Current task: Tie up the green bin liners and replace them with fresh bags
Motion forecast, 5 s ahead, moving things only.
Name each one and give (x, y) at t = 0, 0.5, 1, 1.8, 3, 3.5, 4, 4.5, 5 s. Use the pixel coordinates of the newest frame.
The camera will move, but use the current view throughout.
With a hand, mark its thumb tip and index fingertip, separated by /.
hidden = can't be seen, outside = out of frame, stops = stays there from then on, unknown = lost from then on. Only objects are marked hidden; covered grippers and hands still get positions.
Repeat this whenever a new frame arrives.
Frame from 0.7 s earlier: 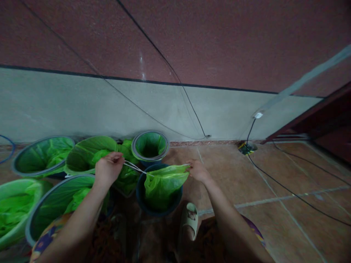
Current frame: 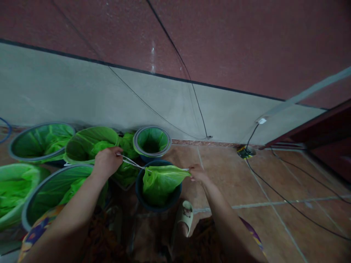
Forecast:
green bin liner with white drawstrings: (161, 184) (160, 185) (156, 189) (159, 194) (157, 192) (158, 191) (156, 190) stops
left hand: (120, 156)/(123, 153) (137, 147)/(137, 145) (159, 151)/(161, 146) (176, 185)/(178, 189) (161, 172)/(165, 173) (157, 170)/(159, 172) (159, 162)/(158, 168) (166, 175)/(164, 177) (163, 166)/(163, 170)
right hand: (188, 173)/(186, 173) (181, 160)/(183, 159) (157, 161)/(159, 169) (173, 152)/(173, 146) (162, 173)/(161, 172) (167, 168)/(165, 169) (166, 165)/(165, 167) (168, 158)/(164, 157) (159, 176)/(157, 169)

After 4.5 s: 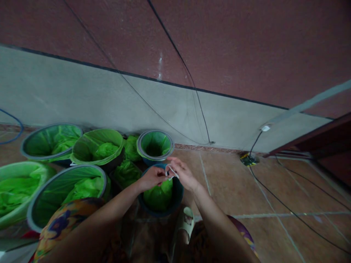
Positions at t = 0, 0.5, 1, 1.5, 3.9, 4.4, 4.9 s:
left hand: (170, 179)/(167, 181) (167, 169)/(166, 174) (161, 169)/(162, 174) (165, 172)/(163, 173) (162, 181)/(166, 180) (162, 165)/(161, 168) (163, 180)/(166, 179)
right hand: (172, 162)/(168, 161) (162, 179)/(160, 172) (165, 175)/(160, 174) (165, 180)/(164, 181) (168, 168)/(173, 159) (165, 177)/(164, 178) (169, 166)/(166, 173)

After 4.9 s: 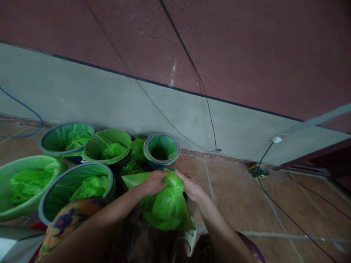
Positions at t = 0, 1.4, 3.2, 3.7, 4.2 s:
green bin liner with white drawstrings: (164, 203) (136, 133) (139, 141) stops
green plastic bin bag: (131, 169) (131, 169) hidden (119, 176) hidden
left hand: (170, 184)/(172, 184) (136, 155)/(140, 152) (142, 173)/(149, 171) (138, 172)/(146, 172) (126, 165)/(131, 159)
right hand: (176, 171)/(172, 177) (135, 143)/(142, 132) unknown

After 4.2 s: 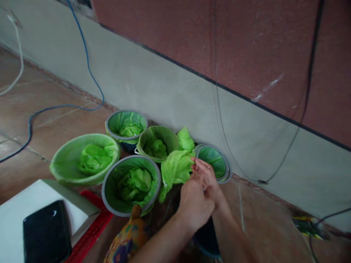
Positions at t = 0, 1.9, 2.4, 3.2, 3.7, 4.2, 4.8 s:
green plastic bin bag: hidden (255, 222) outside outside outside (315, 233) (323, 252)

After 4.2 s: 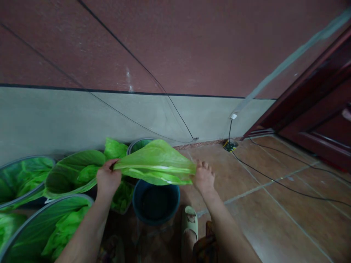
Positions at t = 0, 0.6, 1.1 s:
green plastic bin bag: (156, 164) (158, 172) (151, 181)
left hand: (117, 169)/(120, 160) (139, 175)/(143, 164) (131, 169)/(132, 161)
right hand: (193, 174)/(196, 162) (174, 171)/(170, 164) (187, 166)/(190, 156)

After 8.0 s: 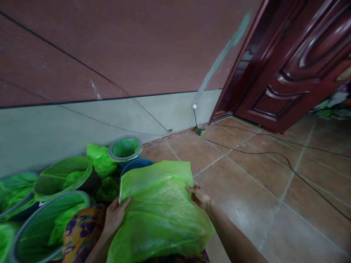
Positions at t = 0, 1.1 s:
green plastic bin bag: (159, 212) (166, 172)
left hand: (131, 198)/(130, 196) (125, 181)/(130, 169)

